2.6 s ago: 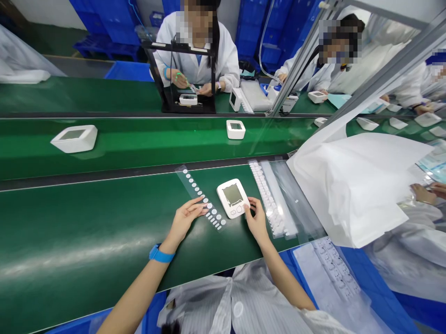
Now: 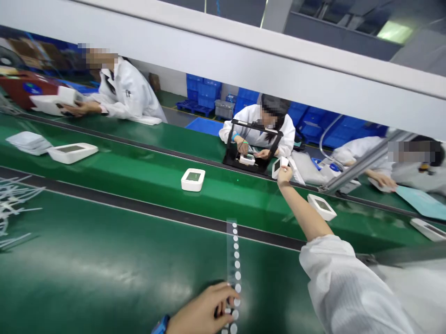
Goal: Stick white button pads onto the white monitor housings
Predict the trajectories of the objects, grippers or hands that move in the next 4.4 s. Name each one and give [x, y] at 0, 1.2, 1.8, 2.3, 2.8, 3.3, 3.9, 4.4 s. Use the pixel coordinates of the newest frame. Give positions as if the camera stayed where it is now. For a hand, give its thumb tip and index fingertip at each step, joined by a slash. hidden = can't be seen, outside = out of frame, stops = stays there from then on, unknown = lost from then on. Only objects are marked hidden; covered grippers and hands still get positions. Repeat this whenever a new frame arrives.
clear strip of white button pads: [234, 276] [229, 287] [237, 285] [243, 277] [244, 275] [242, 273] [237, 271] [236, 271]
white monitor housing: [279, 168] [289, 170] stops
white monitor housing: [193, 179] [209, 195] [285, 307] [284, 295] [284, 295] [284, 295] [283, 295] [279, 289]
left hand: [232, 322]/[241, 301] outside/[235, 313] outside/[245, 299] [249, 333]/[249, 295] [250, 328]/[252, 302] [247, 322]/[251, 303] [245, 310]/[245, 291] [244, 309]/[245, 290]
right hand: [281, 163]/[281, 164] [204, 197]/[221, 185] [286, 296]/[260, 297] [262, 330]/[251, 322] [255, 319]/[251, 319] [256, 317]/[252, 321] [281, 319]/[281, 322] [273, 309]/[274, 312]

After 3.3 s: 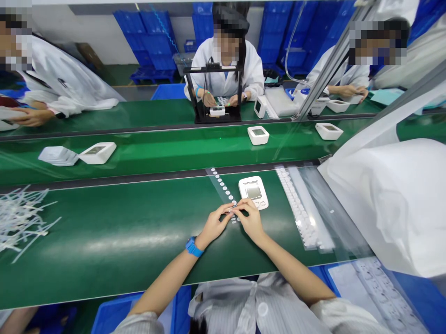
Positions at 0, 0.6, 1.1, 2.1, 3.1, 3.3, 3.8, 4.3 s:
right hand: [235, 208]/[233, 211] [254, 206]/[256, 208] [252, 205]/[253, 207] [251, 206]/[253, 207] [252, 206]/[250, 206] [237, 214]/[235, 214] [237, 222]/[235, 224] [264, 201]/[265, 203]

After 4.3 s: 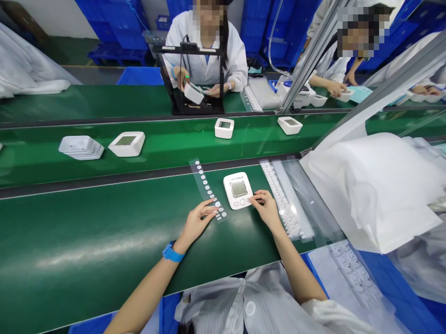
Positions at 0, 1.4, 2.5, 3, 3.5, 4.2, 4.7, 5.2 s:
clear strip of white button pads: [208, 189] [209, 190] [204, 189] [199, 191] [199, 192] [200, 191] [205, 191] [206, 188]
white monitor housing: [238, 190] [239, 191] [233, 96] stops
white monitor housing: [127, 143] [127, 143] [127, 143] [127, 143] [170, 136] [237, 204] [237, 199] [238, 194]
left hand: [217, 212]/[215, 201] [218, 214]/[217, 199] [205, 215]/[208, 199] [202, 215]/[207, 195] [201, 216]/[209, 201] [207, 213]/[210, 198] [215, 216]/[216, 202] [220, 220]/[220, 207]
right hand: [250, 198]/[251, 200] [248, 199]/[248, 192] [234, 92]/[235, 92] [194, 120]/[200, 119] [180, 149]/[186, 130] [238, 201]/[229, 203] [238, 218]/[249, 184] [222, 217]/[218, 218]

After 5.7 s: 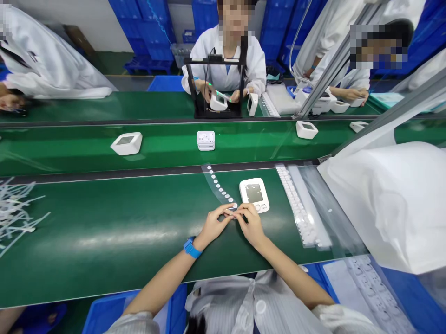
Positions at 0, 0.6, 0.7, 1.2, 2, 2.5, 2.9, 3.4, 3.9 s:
right hand: [237, 213]/[233, 214] [254, 207]/[254, 210] [253, 207]/[253, 210] [253, 207]/[253, 210] [253, 207]/[255, 208] [236, 215]/[233, 216] [262, 206]/[261, 209] [266, 204]/[266, 207] [266, 204]/[270, 203]

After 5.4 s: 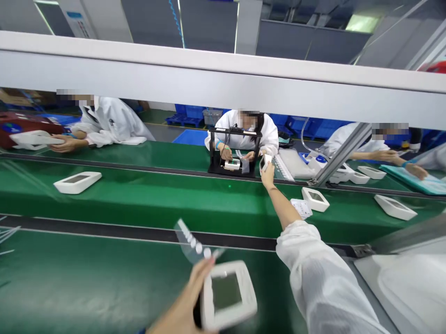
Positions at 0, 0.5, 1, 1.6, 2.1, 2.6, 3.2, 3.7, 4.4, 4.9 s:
clear strip of white button pads: [194, 246] [187, 256] [201, 258] [199, 281] [200, 282] [200, 282] [199, 273] [200, 273] [200, 273] [203, 277]
white monitor housing: [266, 165] [233, 166] stops
white monitor housing: [228, 294] [235, 309] [248, 316] stops
left hand: [214, 318]/[215, 260] [210, 305]/[206, 260] [225, 307]/[228, 277] [217, 332]/[220, 314] [214, 329]/[221, 320] [215, 331]/[221, 319] [213, 316]/[216, 301] [217, 323]/[221, 307] [217, 324]/[221, 308] outside/[225, 320]
right hand: [263, 170]/[268, 162] [257, 179]/[260, 175] [250, 290]/[249, 271] [226, 331]/[221, 329] [224, 331]/outside [225, 328]/[223, 333] outside outside outside outside

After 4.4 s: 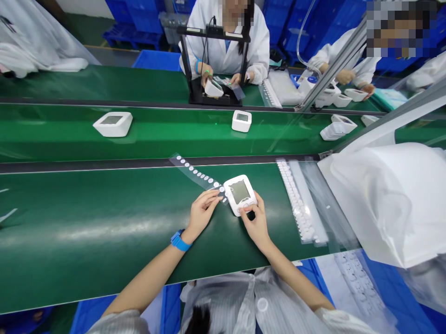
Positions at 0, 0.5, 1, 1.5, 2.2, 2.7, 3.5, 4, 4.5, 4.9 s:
clear strip of white button pads: [201, 176] [203, 178] [206, 181] [209, 180] [208, 177] [39, 164] [137, 140] [128, 149] [134, 191] [136, 195]
white monitor housing: [113, 123] [113, 123] [113, 123] [113, 123] [113, 123] [113, 123] [180, 119] [184, 146] [191, 179] [192, 185]
left hand: [219, 200]/[221, 194] [223, 205]/[225, 199] [226, 209]/[227, 201] [228, 209]/[227, 200] [223, 204]/[222, 196] [118, 168]/[57, 158] [186, 126]/[156, 114] [184, 164]/[146, 141] [192, 194]/[159, 171] [195, 199]/[166, 175]
right hand: [242, 209]/[244, 213] [250, 205]/[250, 203] [237, 209]/[233, 208] [236, 210]/[233, 210] [241, 210]/[240, 213] [254, 202]/[253, 204] [255, 202]/[255, 205] [259, 199]/[259, 197] [255, 201]/[255, 196] [243, 209]/[252, 193]

